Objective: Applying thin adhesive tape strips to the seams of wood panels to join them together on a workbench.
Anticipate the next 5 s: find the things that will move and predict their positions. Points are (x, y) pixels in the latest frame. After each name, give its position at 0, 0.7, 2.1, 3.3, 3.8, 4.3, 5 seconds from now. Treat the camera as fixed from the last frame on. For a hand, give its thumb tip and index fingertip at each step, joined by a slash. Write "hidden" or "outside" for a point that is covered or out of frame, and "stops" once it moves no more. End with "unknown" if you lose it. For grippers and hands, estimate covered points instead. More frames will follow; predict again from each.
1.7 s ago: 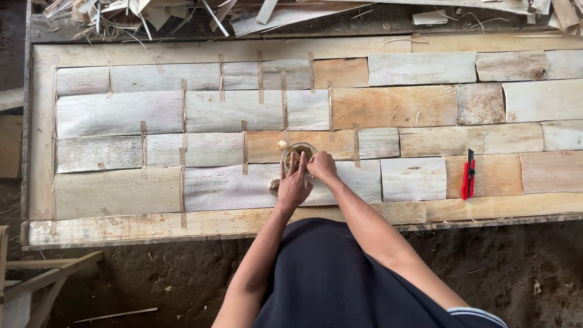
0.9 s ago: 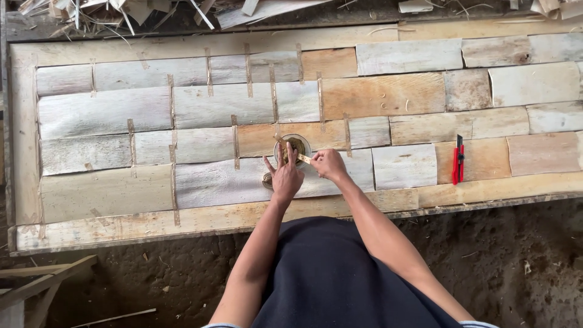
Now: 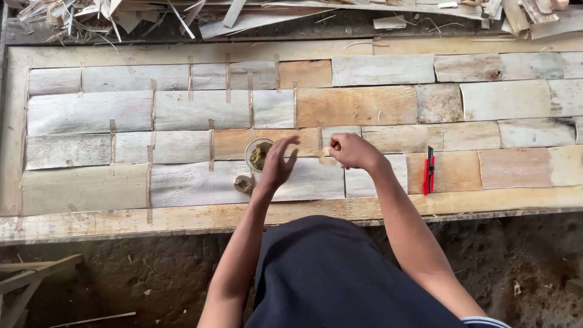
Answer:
thin brown perforated tape strip: (310, 153) (342, 154) (354, 123) (340, 90) (333, 77) stops
left hand: (296, 152)/(298, 137) (341, 155)/(343, 139) (340, 143)/(337, 119) (336, 123)/(326, 112) (334, 102)/(329, 98) stops
right hand: (330, 150)/(334, 155) (352, 153)/(351, 153) (361, 121)/(358, 117) (345, 62)/(343, 61) (332, 58)/(331, 56) stops

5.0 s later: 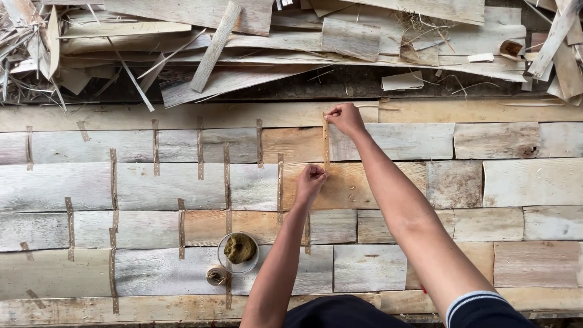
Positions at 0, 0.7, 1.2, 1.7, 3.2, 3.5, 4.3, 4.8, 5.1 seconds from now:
left hand: (327, 175)/(321, 171) (328, 177)/(321, 173) (327, 177)/(321, 173) (326, 178)/(320, 175) (319, 177)/(318, 175) (317, 176)/(316, 175) (308, 138)/(321, 120) (308, 141)/(322, 126) (307, 141)/(322, 127)
right hand: (325, 119)/(325, 115) (325, 119)/(325, 116) (324, 119)/(326, 114) (333, 155)/(332, 156) (328, 177)/(328, 179) stops

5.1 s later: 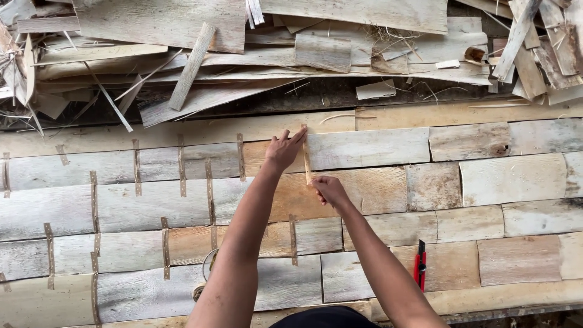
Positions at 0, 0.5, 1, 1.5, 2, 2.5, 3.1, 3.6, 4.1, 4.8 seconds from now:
left hand: (292, 150)/(306, 136) (293, 152)/(303, 141) (292, 154)/(304, 145) (292, 159)/(304, 151) (294, 172)/(308, 159) (294, 176)/(308, 162) (296, 195)/(310, 180) (300, 203)/(311, 184) (309, 220)/(313, 185) (309, 216)/(313, 183)
right hand: (314, 185)/(312, 185) (313, 184)/(311, 185) (312, 183)/(310, 184) (312, 183)/(310, 183) (312, 183)/(310, 183) (313, 183)/(310, 183) (312, 184)/(312, 186) (314, 192)/(313, 184) (305, 169)/(303, 153) (309, 152)/(305, 135)

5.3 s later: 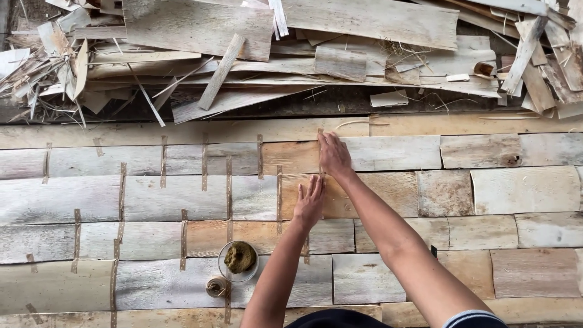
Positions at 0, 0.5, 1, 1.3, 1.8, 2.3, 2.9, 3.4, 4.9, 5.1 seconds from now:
thin curved wood sliver: (352, 122) (352, 122) (369, 126) (384, 85) hidden hidden hidden hidden hidden hidden
left hand: (320, 217)/(325, 185) (320, 217)/(326, 185) (319, 217)/(324, 189) (318, 218)/(323, 188) (320, 217)/(324, 188) (319, 218)/(323, 187) (318, 217)/(324, 187) (316, 217)/(323, 188) (298, 284)/(292, 294) (282, 293)/(277, 303)
right hand: (323, 150)/(318, 136) (326, 135)/(326, 127) (356, 127)/(358, 125) (391, 81)/(392, 82) (375, 117)/(382, 117) (372, 115)/(378, 116) (372, 124)/(371, 121) (367, 132)/(365, 130) (347, 215)/(349, 198) (344, 210)/(342, 196)

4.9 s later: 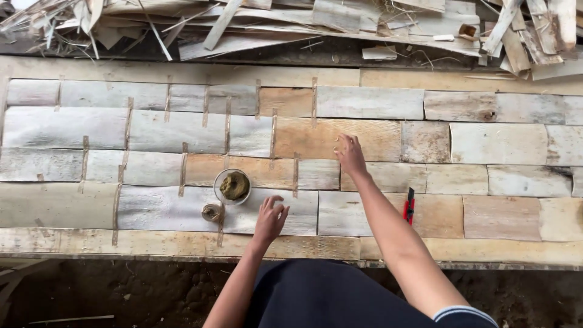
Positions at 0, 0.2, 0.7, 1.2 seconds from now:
left hand: (288, 207)/(282, 216) (272, 216)/(268, 224) stops
right hand: (336, 153)/(339, 138) (335, 152)/(333, 138) (338, 147)/(339, 146) (357, 147)/(359, 147)

